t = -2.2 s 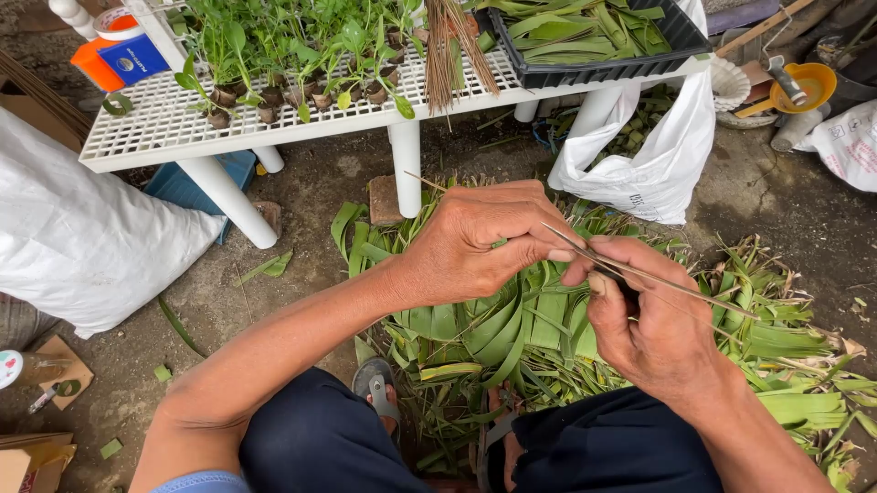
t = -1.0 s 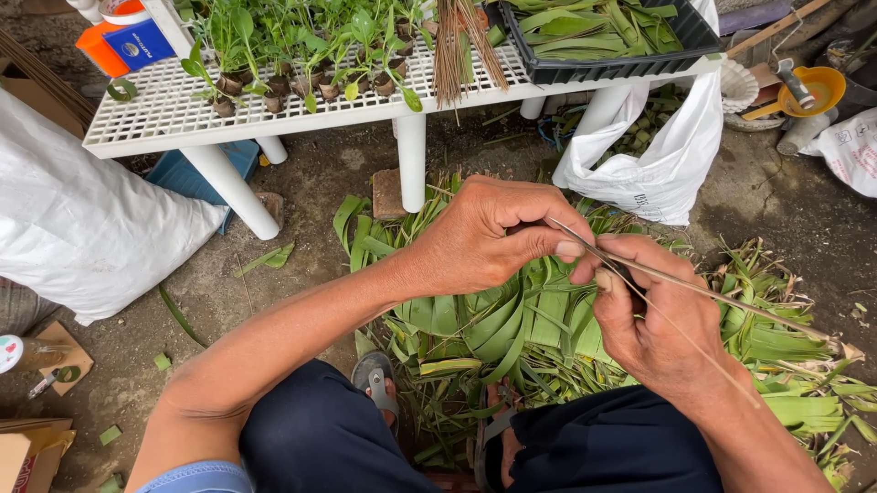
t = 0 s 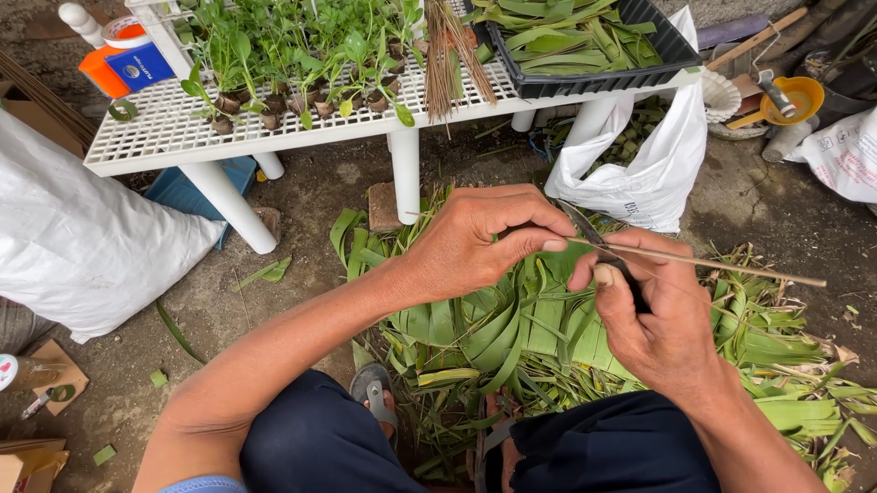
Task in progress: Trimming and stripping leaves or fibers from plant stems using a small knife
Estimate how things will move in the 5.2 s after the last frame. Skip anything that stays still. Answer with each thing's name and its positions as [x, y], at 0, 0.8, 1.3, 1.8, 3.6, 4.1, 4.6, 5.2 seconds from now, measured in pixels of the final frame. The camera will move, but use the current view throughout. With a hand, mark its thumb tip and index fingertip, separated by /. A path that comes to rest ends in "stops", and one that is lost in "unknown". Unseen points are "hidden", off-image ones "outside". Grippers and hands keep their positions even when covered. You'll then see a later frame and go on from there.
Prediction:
small knife with black handle: [607, 256] [603, 252] [605, 253] [679, 236] [547, 267] [597, 227] stops
thin brown stick: [651, 253] [648, 253] [647, 249] [681, 239] [549, 201] [482, 123] [471, 117] [481, 81]
thin brown stick strip: hidden [514, 178] [536, 190] [442, 66] hidden hidden hidden hidden
left hand: [556, 245]/[569, 238] [560, 249]/[571, 238] [556, 232]/[573, 230] [472, 95]/[472, 109] [595, 127]/[610, 138] unknown
right hand: [600, 274]/[618, 232] [594, 271]/[611, 232] [599, 274]/[608, 240] [668, 263]/[685, 234] [556, 285]/[541, 265] [575, 249]/[565, 226] [574, 243]/[561, 241] [581, 240]/[569, 240]

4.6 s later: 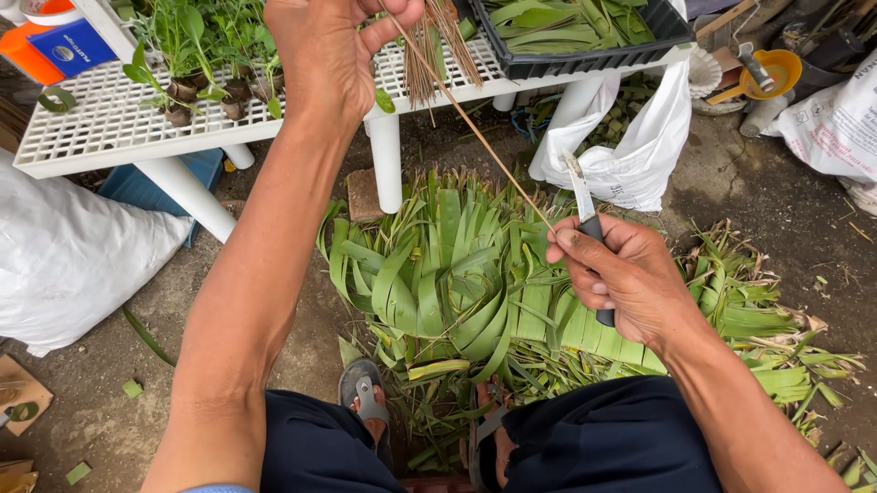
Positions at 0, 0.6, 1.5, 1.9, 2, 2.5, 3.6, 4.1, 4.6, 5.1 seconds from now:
small knife with black handle: [591, 226] [592, 220] [642, 210] [642, 215] [643, 218] [650, 228] [637, 247] [643, 248] stops
thin brown stick: [456, 107] [466, 66] [504, 72] [421, 105] [424, 109] [456, 125] [450, 145] [451, 145] [454, 146] [461, 161]
left hand: outside outside [466, 40]/[461, 59] [547, 205]/[583, 199] [548, 204]/[578, 201] [585, 226]/[593, 227] [598, 232]/[608, 232] [605, 236]/[618, 234] [614, 240]/[622, 240] [624, 243]/[625, 244]
right hand: [569, 239]/[555, 236] [573, 233]/[561, 233] [613, 218]/[603, 220] [611, 223]/[599, 223] [611, 225]/[600, 226] [641, 244]/[616, 225] [625, 267]/[644, 232] [630, 263]/[651, 237] [636, 262]/[668, 240] [634, 257]/[626, 257]

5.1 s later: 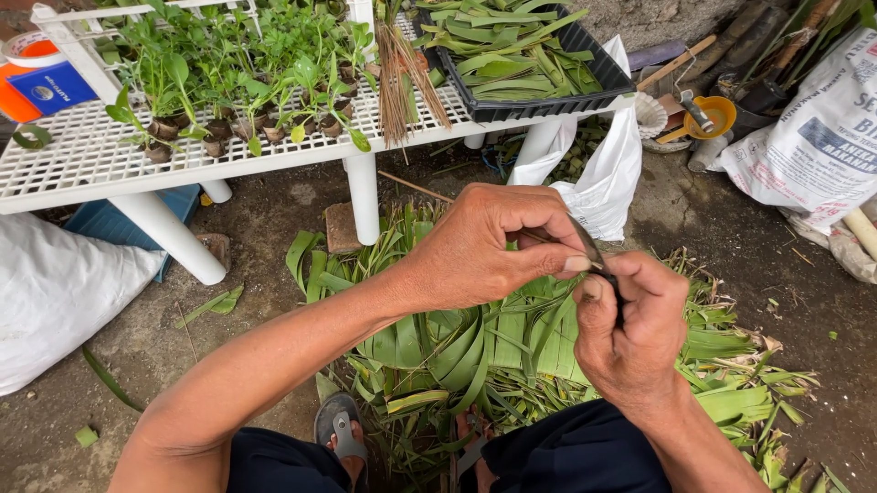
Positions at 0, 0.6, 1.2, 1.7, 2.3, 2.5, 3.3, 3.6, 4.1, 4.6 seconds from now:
small knife with black handle: [603, 270] [618, 269] [610, 265] [588, 266] [603, 257] [590, 258] [600, 252] [600, 252] [601, 246] [598, 243]
thin brown stick: [436, 196] [455, 204] [497, 223] [509, 225] [538, 229] [558, 235] [588, 238] [593, 239] [640, 236] [655, 227]
thin brown stick strip: hidden hidden hidden hidden hidden hidden [606, 245] [605, 245] [646, 242] [667, 235]
left hand: [577, 265]/[578, 266] [558, 252]/[568, 248] [550, 254]/[571, 236] [550, 254]/[557, 255] [543, 240]/[553, 236] [550, 246]/[559, 248] [541, 237]/[551, 234] [549, 240]/[558, 236] [539, 226]/[547, 220] [542, 228]/[552, 222]
right hand: [591, 279]/[585, 279] [601, 283]/[615, 269] [594, 277]/[597, 255] [582, 276]/[606, 243] [590, 262]/[577, 256] [577, 262]/[575, 246] [597, 267]/[620, 233] [588, 268]/[611, 229] [593, 263]/[614, 224] [594, 260]/[611, 231]

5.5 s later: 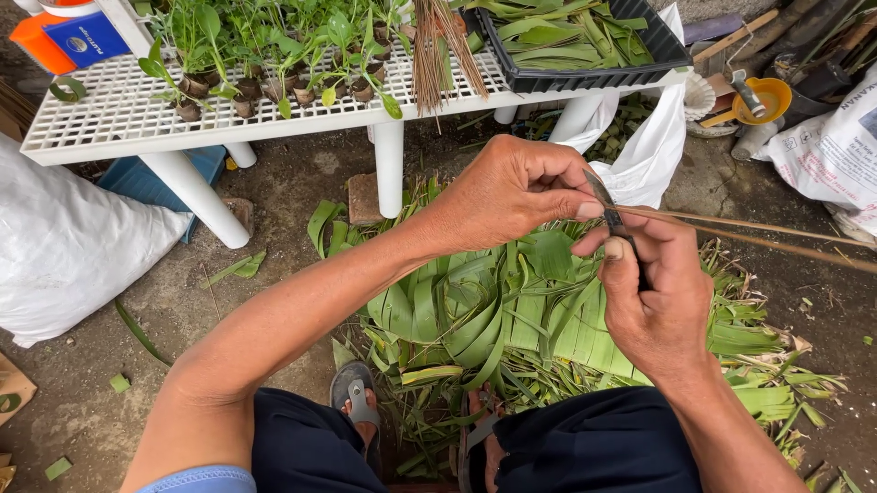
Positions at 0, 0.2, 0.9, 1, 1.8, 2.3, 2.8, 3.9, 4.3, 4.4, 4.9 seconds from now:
small knife with black handle: [617, 227] [637, 225] [612, 228] [612, 224] [631, 210] [603, 214] [612, 213] [650, 227] [528, 130] [515, 124] [522, 75]
thin brown stick: [726, 222] [734, 210] [727, 210] [743, 195] [642, 149] [609, 150] [609, 148] [462, 76] [461, 71] [468, 68] [478, 40]
thin brown stick strip: [740, 237] [741, 222] [470, 160] [452, 157] [488, 141] [562, 213] [590, 187] hidden hidden hidden hidden
left hand: [592, 211]/[587, 217] [577, 208]/[589, 200] [580, 214]/[580, 217] [577, 199]/[581, 213] [523, 188]/[529, 208] [554, 271]/[551, 302] [573, 269]/[575, 274] [458, 45]/[460, 64] [435, 19]/[433, 37] [430, 25]/[433, 38] [449, 43]/[446, 46]
right hand: [612, 247]/[629, 217] [628, 241]/[651, 213] [606, 243]/[620, 198] [605, 241]/[617, 194] [604, 215]/[598, 212] [574, 215]/[570, 216] [585, 211]/[582, 216] [616, 227]/[608, 229] [510, 140]/[529, 126] [506, 139]/[512, 136] [508, 88]/[509, 95]

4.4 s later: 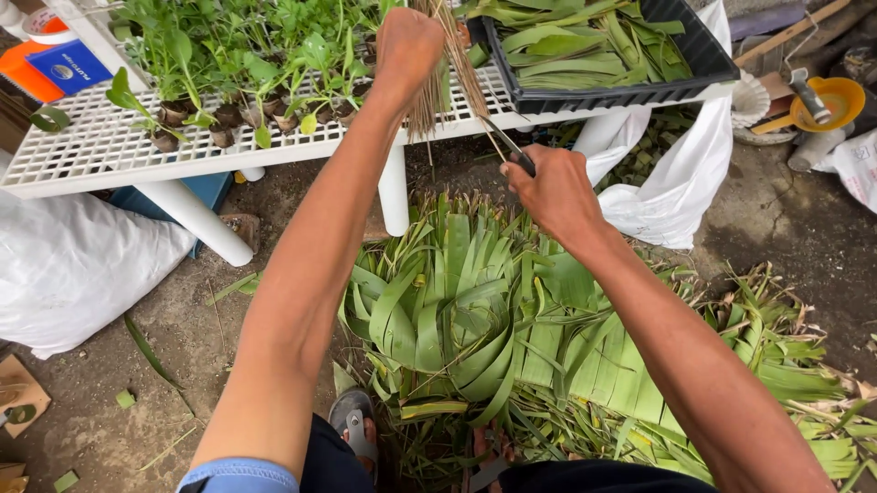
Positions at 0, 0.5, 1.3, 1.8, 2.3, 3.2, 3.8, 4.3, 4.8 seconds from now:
small knife with black handle: [518, 153] [524, 101] [623, 220] [633, 244] [585, 282] hidden hidden hidden [462, 104]
thin brown stick: [466, 89] [475, 59] hidden hidden hidden hidden hidden hidden hidden
left hand: [426, 39]/[428, 54] [446, 60]/[441, 65] [452, 83]/[459, 87] [477, 125]/[502, 100] outside outside outside outside outside
right hand: [506, 170]/[514, 166] [508, 115]/[510, 122] [590, 231]/[580, 225] [623, 230]/[597, 222] [570, 263]/[547, 254] [375, 332]/[374, 330] [379, 322]/[383, 316] [382, 225]/[395, 231] [449, 118]/[463, 132]

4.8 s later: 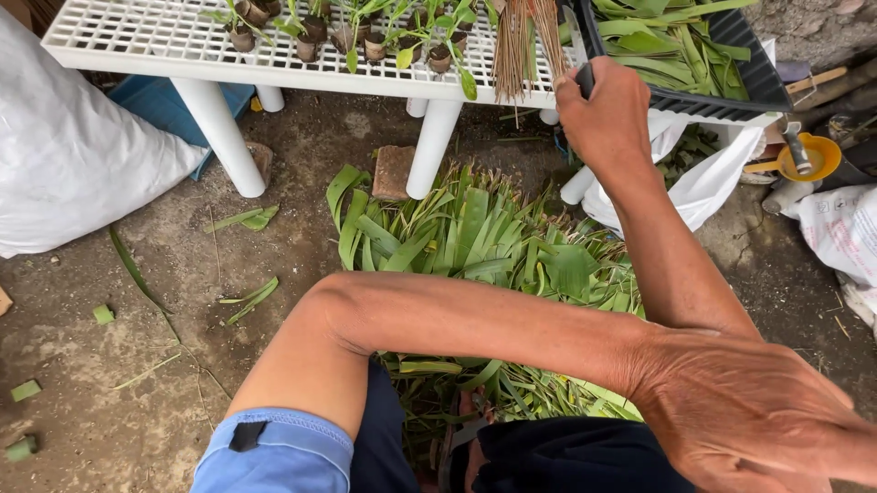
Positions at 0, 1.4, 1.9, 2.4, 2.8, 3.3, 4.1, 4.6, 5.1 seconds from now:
small knife with black handle: [584, 73] [584, 166] [695, 225] [724, 273] [762, 261] [797, 282] [823, 301] [848, 303] [822, 301]
thin brown stick: hidden [539, 110] [674, 99] [673, 60] [661, 59] [620, 96] [560, 166] [617, 158] [701, 207]
left hand: [813, 492]/outside outside outside outside outside outside [731, 245]/[731, 261] [744, 261]/[751, 266] [783, 264]/[796, 254]
right hand: [566, 84]/[573, 102] [559, 145]/[546, 159] [660, 225]/[636, 226] [675, 280]/[659, 265] [704, 265]/[690, 245] [733, 267]/[739, 247] [729, 273]/[760, 250] [823, 302]/[781, 259] [823, 322]/[804, 294]

